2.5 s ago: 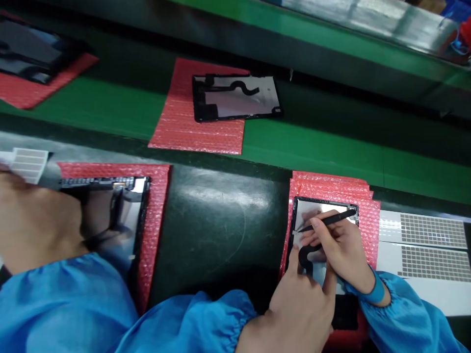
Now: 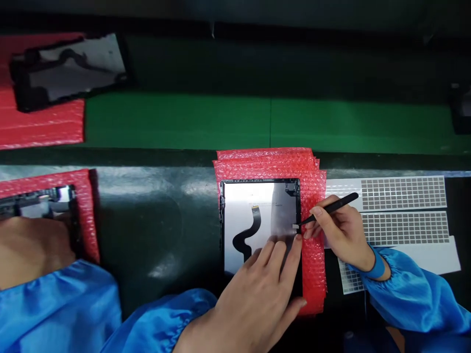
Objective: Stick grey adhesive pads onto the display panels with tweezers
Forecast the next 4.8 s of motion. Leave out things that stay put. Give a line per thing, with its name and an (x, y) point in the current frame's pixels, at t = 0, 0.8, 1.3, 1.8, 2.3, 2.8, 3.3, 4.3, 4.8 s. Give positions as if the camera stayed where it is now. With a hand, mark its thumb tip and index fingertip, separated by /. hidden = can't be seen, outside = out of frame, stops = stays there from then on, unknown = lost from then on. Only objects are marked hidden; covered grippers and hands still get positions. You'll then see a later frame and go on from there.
black tweezers: (330, 209) (328, 207) (384, 200) (425, 255) (398, 274) (387, 278) (403, 272) (384, 269) (383, 247)
left hand: (293, 289)/(301, 241) (293, 281)/(299, 235) (295, 279)/(299, 232) (325, 270)/(317, 238) (354, 331)/(349, 278) (348, 327)/(348, 277) (348, 316)/(353, 279) (332, 299)/(344, 276) outside/(343, 304)
right hand: (312, 206)/(312, 215) (311, 206)/(312, 214) (363, 196)/(354, 205) (409, 249)/(405, 248) (378, 271)/(374, 270) (368, 275)/(366, 275) (391, 265)/(386, 271) (370, 264)/(370, 270) (367, 238)/(361, 244)

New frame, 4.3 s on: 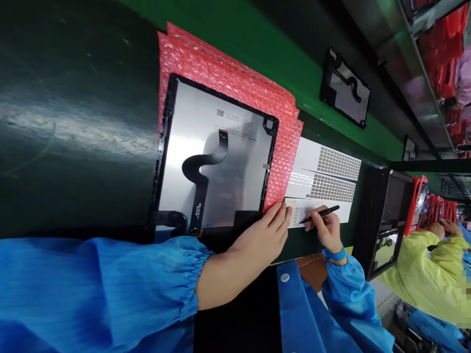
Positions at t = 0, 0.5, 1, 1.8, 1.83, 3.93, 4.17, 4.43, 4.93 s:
black tweezers: (319, 215) (337, 181) (230, 109) (223, 112) (223, 113) hidden hidden hidden hidden
display panel with ribbon cable: (215, 162) (215, 162) (215, 162) (215, 162) (215, 162) outside hidden hidden hidden
red bubble wrap sleeve: (223, 155) (223, 155) (223, 155) (223, 155) (223, 155) outside hidden hidden hidden
left hand: (277, 241)/(290, 223) (287, 268)/(294, 232) (247, 211)/(253, 185) (239, 196)/(243, 170) (237, 201)/(241, 172) unknown
right hand: (312, 211)/(309, 218) (329, 173)/(320, 182) (194, 90)/(204, 117) (187, 101)/(197, 121) (186, 102)/(196, 122) unknown

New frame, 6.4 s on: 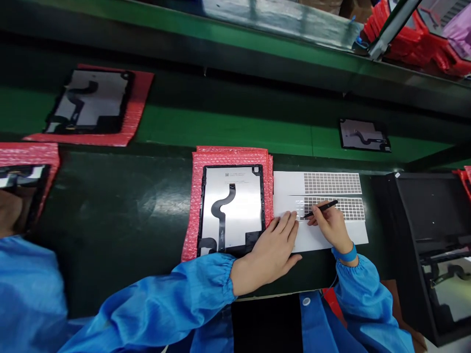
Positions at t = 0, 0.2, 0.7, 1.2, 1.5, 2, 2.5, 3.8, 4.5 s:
black tweezers: (321, 209) (320, 209) (300, 186) (278, 179) (278, 180) (278, 180) (280, 177) (309, 220) (310, 213)
left hand: (302, 255)/(299, 223) (302, 255)/(299, 223) (292, 257)/(290, 236) (265, 225)/(264, 203) (265, 226)/(263, 201) (265, 224)/(262, 201) (265, 223)/(261, 198) (285, 269)/(289, 239) (283, 275)/(290, 243)
right hand: (312, 208)/(313, 210) (313, 206)/(313, 209) (293, 181)/(294, 189) (270, 175)/(273, 185) (270, 175)/(272, 184) (269, 176)/(272, 185) (272, 173)/(274, 182) (299, 219)/(300, 221) (302, 208)/(305, 215)

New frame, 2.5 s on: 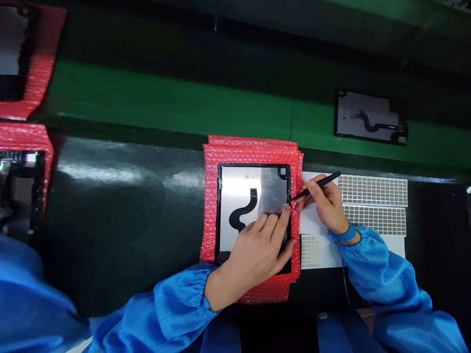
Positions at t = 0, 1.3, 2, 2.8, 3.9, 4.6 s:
black tweezers: (316, 186) (344, 237) (348, 232) (245, 182) (250, 178) (357, 199)
display panel with ribbon cable: (253, 217) (253, 217) (253, 217) (253, 217) (253, 217) (242, 232)
red bubble wrap sleeve: (252, 220) (252, 220) (252, 220) (252, 220) (252, 220) (233, 240)
left hand: (291, 236)/(289, 207) (310, 287)/(316, 253) (310, 297)/(318, 262) (260, 256)/(257, 223) (254, 258)/(254, 225) (215, 200)/(212, 199)
right hand: (308, 182)/(306, 189) (332, 236)/(329, 235) (341, 226)/(339, 231) (226, 177)/(240, 186) (226, 176)/(241, 182) (351, 190)/(341, 193)

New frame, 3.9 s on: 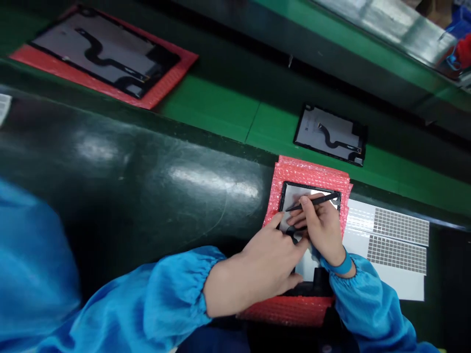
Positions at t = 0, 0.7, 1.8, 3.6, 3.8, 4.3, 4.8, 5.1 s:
black tweezers: (314, 202) (401, 235) (411, 253) (406, 240) (402, 248) (399, 238) (395, 235) (395, 234)
display panel with ribbon cable: (308, 238) (311, 252) (383, 148) stops
display panel with ribbon cable: (331, 134) (331, 134) hidden hidden (289, 243) (296, 242) stops
red bubble wrap sleeve: (303, 240) (306, 259) (390, 149) stops
left hand: (301, 276)/(300, 243) (287, 217)/(281, 215) unknown
right hand: (299, 197)/(299, 202) (401, 228)/(382, 226) (408, 249)/(393, 241) (406, 236)/(389, 231) (395, 246)/(382, 244) (395, 235)/(384, 232) (389, 230)/(380, 231) (390, 229)/(381, 230)

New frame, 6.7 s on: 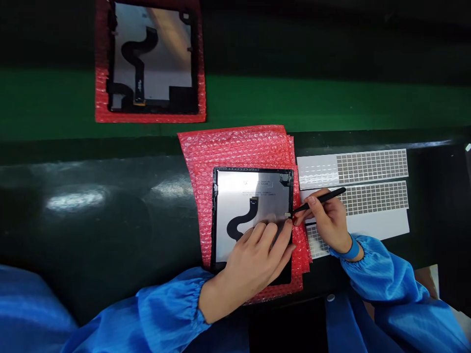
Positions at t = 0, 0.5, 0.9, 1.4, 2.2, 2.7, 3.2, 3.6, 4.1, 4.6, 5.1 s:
black tweezers: (319, 201) (319, 200) (320, 198) (363, 226) (351, 223) (351, 219) (353, 214) (269, 196) (241, 192) (239, 190) (255, 188)
left hand: (289, 243)/(290, 221) (289, 243)/(291, 218) (290, 240)/(291, 215) (293, 239)/(289, 211) (322, 288)/(319, 243) (321, 287)/(320, 242) (324, 292)/(324, 245) (279, 272)/(275, 241) (262, 258)/(276, 223) (259, 247)/(269, 229) (236, 245)/(241, 226)
right hand: (308, 197)/(307, 203) (308, 196)/(307, 203) (312, 193)/(310, 199) (348, 225)/(346, 225) (337, 224)/(335, 224) (340, 217)/(341, 219) (344, 209)/(344, 216) (243, 195)/(264, 199) (218, 191)/(234, 195) (217, 192)/(231, 195) (235, 184)/(247, 189)

